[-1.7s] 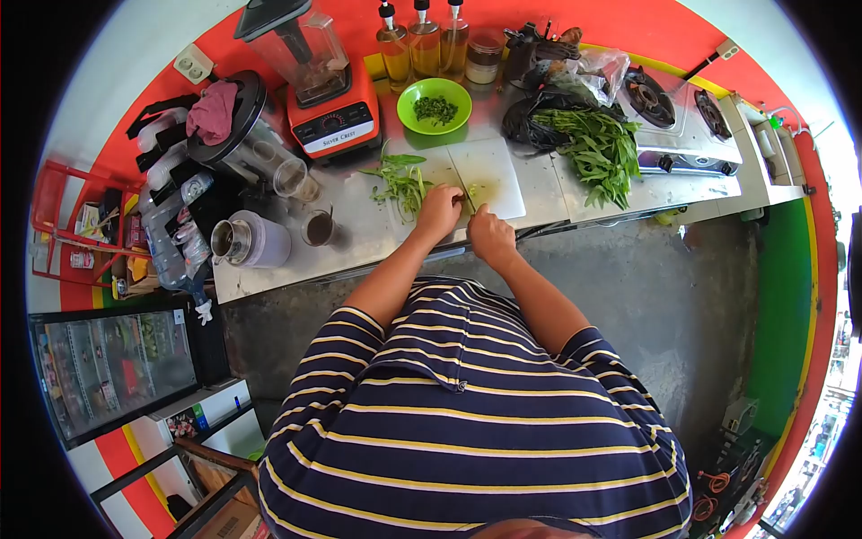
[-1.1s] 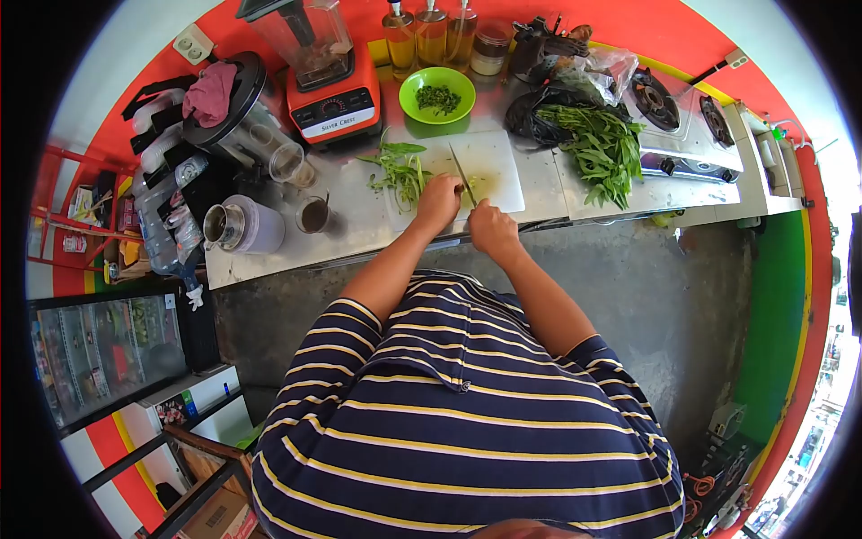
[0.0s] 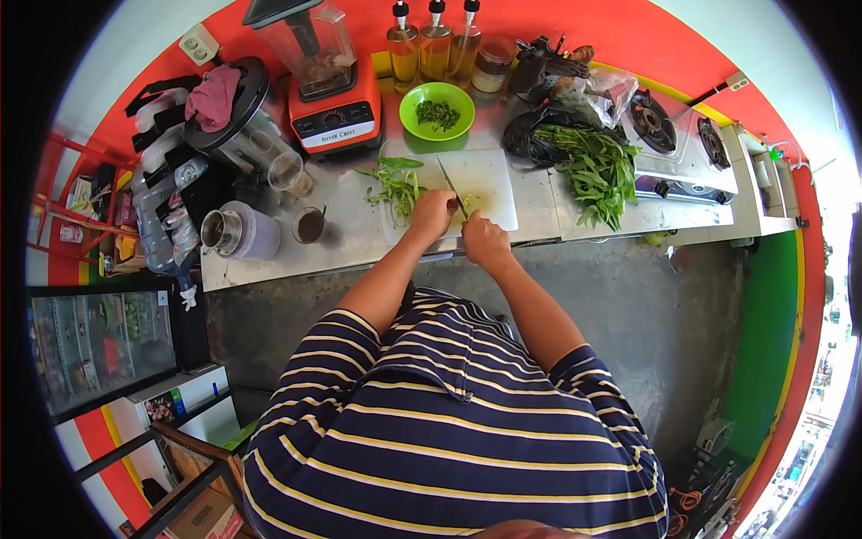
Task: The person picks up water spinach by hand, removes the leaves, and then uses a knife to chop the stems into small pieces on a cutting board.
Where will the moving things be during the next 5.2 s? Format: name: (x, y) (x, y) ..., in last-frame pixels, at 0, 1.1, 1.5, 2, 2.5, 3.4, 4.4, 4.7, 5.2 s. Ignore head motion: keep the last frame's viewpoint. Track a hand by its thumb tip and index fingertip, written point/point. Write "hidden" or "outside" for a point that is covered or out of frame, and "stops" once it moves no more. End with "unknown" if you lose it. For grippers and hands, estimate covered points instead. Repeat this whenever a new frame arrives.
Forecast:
kitchen knife: (458, 197) (455, 206) (455, 206) (489, 193) (470, 199) (466, 197) stops
right hand: (466, 223)/(477, 224) (466, 230)/(473, 226) (467, 233)/(472, 226) (492, 216)/(502, 218) (482, 227)/(487, 224) (478, 224)/(484, 221) stops

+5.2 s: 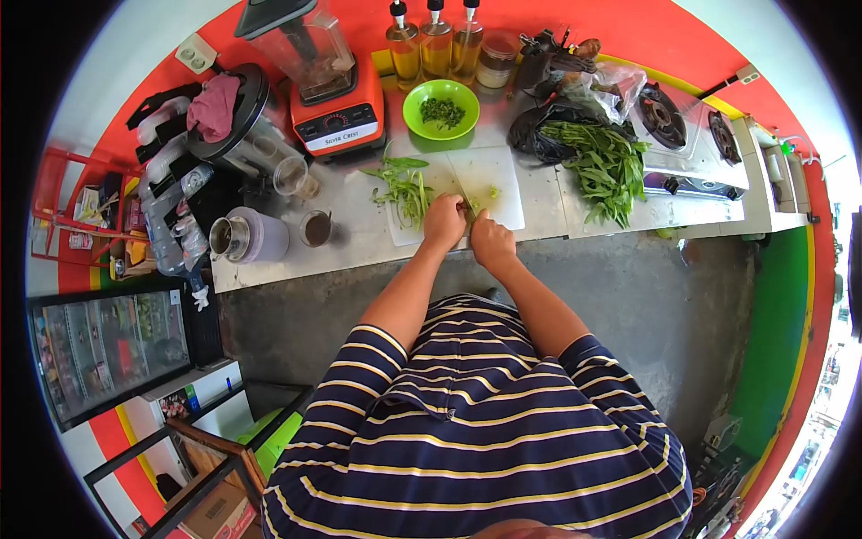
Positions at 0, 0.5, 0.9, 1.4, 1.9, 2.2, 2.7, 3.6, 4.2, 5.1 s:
kitchen knife: (466, 199) (463, 198) (465, 202) (463, 200) (478, 198) (498, 194) (476, 193) (473, 200) stops
right hand: (481, 228)/(486, 221) (478, 223)/(483, 218) (481, 229)/(485, 223) (469, 228)/(482, 227) (481, 225)/(494, 227) (501, 222)/(514, 224) (480, 214)/(493, 215) (474, 224)/(487, 224) (473, 225)/(488, 223) (469, 222)/(484, 217)

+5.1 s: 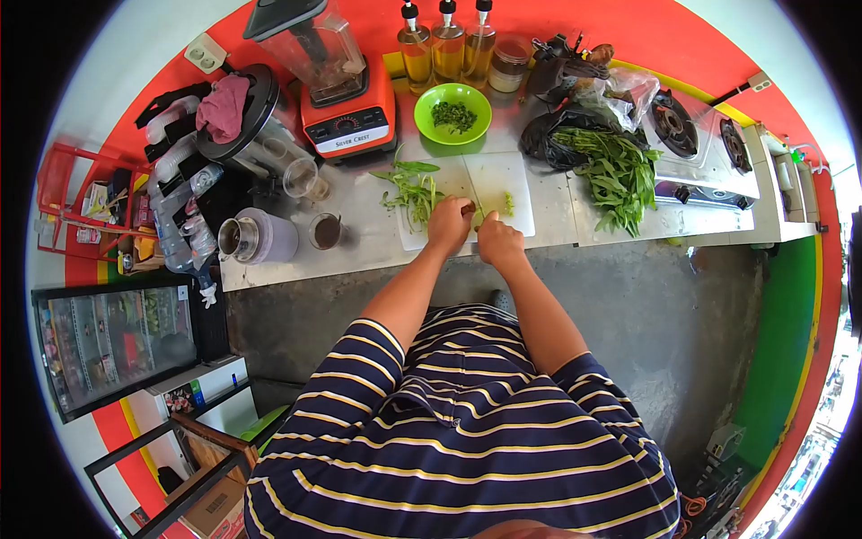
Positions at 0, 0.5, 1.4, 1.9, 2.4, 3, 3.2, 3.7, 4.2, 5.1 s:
kitchen knife: (478, 202) (477, 207) (476, 207) (475, 211) (474, 208) (473, 210) (473, 208) (472, 207) (469, 203) (501, 207)
left hand: (472, 212)/(471, 207) (473, 210)/(471, 206) (464, 214)/(470, 212) (465, 213)/(470, 211) (467, 218)/(468, 215) (465, 217)/(467, 216) (464, 218)/(466, 216) (466, 219)/(465, 216) (467, 217)/(467, 215) (433, 204)/(425, 196)
right hand: (479, 228)/(494, 223) (480, 236)/(493, 230) (478, 236)/(494, 230) (482, 245)/(494, 238) (486, 241)/(494, 231) (478, 240)/(491, 232) (478, 240)/(491, 231) (480, 239)/(489, 229) (480, 232)/(488, 223) (504, 240)/(515, 240)

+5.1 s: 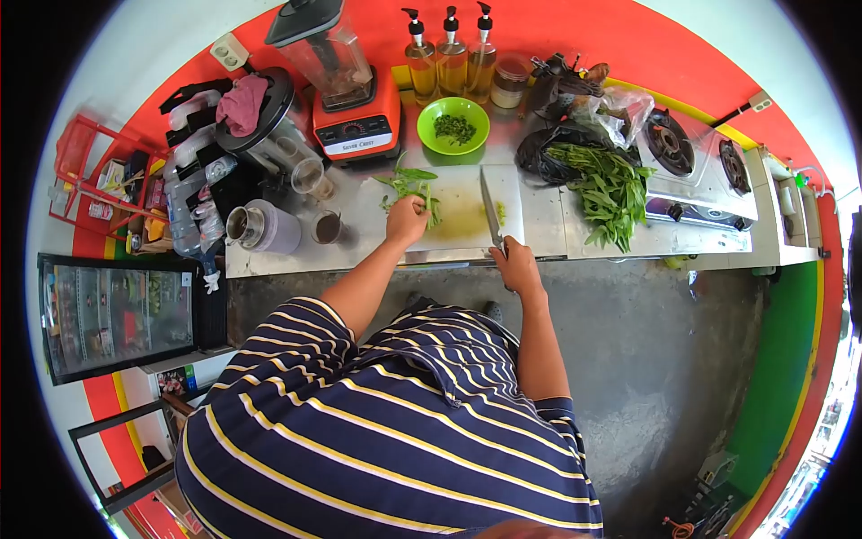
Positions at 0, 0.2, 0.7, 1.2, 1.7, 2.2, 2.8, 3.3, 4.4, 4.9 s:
kitchen knife: (492, 216) (484, 228) (493, 205) (475, 213) (469, 216) (468, 219) (467, 220) (480, 217) (479, 222) (473, 218)
water spinach stem: hidden (431, 203) (450, 204) (463, 225) (463, 225) (458, 229) (461, 224) (459, 228) (468, 223) (469, 225)
left hand: (429, 210)/(421, 201) (433, 207)/(423, 202) (451, 206)/(448, 202) (459, 224)/(455, 220) (456, 221)/(455, 220) (457, 223)/(456, 220) (459, 225)/(454, 221) (455, 226)/(452, 223) (455, 237)/(465, 221) (455, 236)/(465, 222)
right hand: (493, 246)/(503, 247) (494, 254)/(505, 255) (499, 229)/(509, 231) (477, 238)/(488, 234) (470, 239)/(483, 241) (469, 241)/(479, 241) (465, 246)/(477, 248) (480, 242)/(493, 243) (482, 248)/(495, 244) (473, 245)/(486, 245)

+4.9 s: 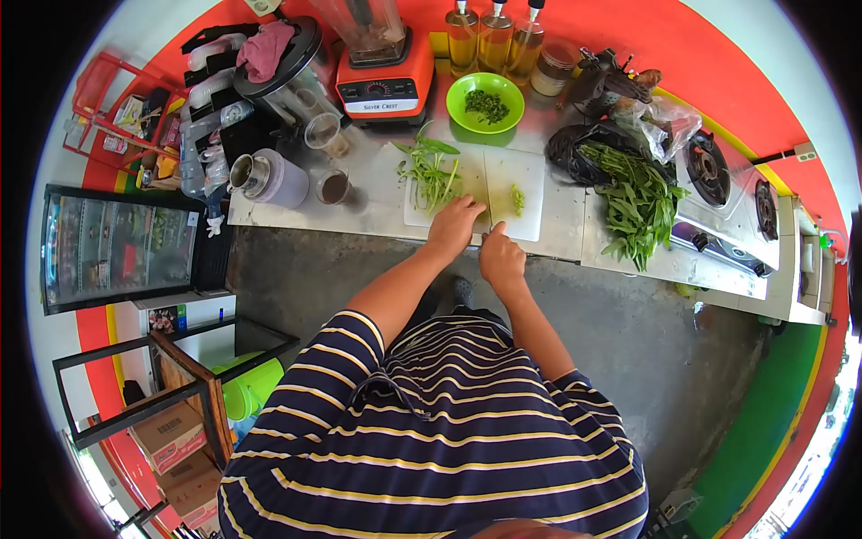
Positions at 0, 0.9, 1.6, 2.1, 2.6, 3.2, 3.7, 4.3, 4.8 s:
kitchen knife: (489, 203) (487, 205) (483, 203) (480, 201) (481, 204) (476, 203) (474, 200) stops
left hand: (466, 219)/(480, 206) (471, 208)/(475, 206) (468, 209)/(472, 206) (468, 207)/(469, 208) (461, 212)/(468, 211) (458, 214)/(462, 213) (455, 216)/(458, 214) stops
right hand: (484, 232)/(498, 234) (482, 232)/(498, 231) (481, 232)/(494, 228) (481, 233)/(494, 231) (478, 236)/(492, 234) (480, 235)/(490, 231) (471, 231)/(487, 231) stops

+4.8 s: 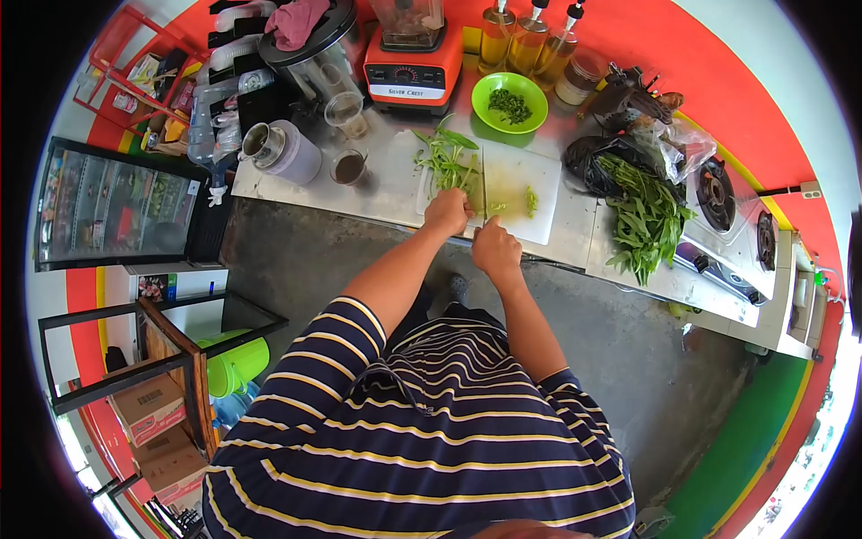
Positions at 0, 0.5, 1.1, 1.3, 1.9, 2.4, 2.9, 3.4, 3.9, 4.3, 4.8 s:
kitchen knife: (485, 197) (484, 204) (482, 201) (480, 203) (480, 204) (481, 202) (530, 199) (522, 199) (508, 203) (496, 203) (491, 198)
left hand: (471, 212)/(465, 208) (471, 209)/(463, 206) (469, 215)/(467, 213) (468, 212)/(468, 213) (470, 211)/(469, 209) (473, 214)/(472, 210) (493, 216)/(493, 211) (486, 218)/(486, 213) (464, 216)/(463, 213) (476, 210)/(474, 206) (481, 206)/(481, 203)
right hand: (478, 228)/(494, 227) (479, 232)/(494, 231) (479, 230)/(495, 229) (475, 234)/(492, 235) (476, 235)/(492, 234) (477, 236)/(493, 237) (520, 225)/(533, 231) (513, 225)/(527, 232) (498, 230)/(512, 235) (488, 229)/(501, 236) (484, 226)/(498, 231)

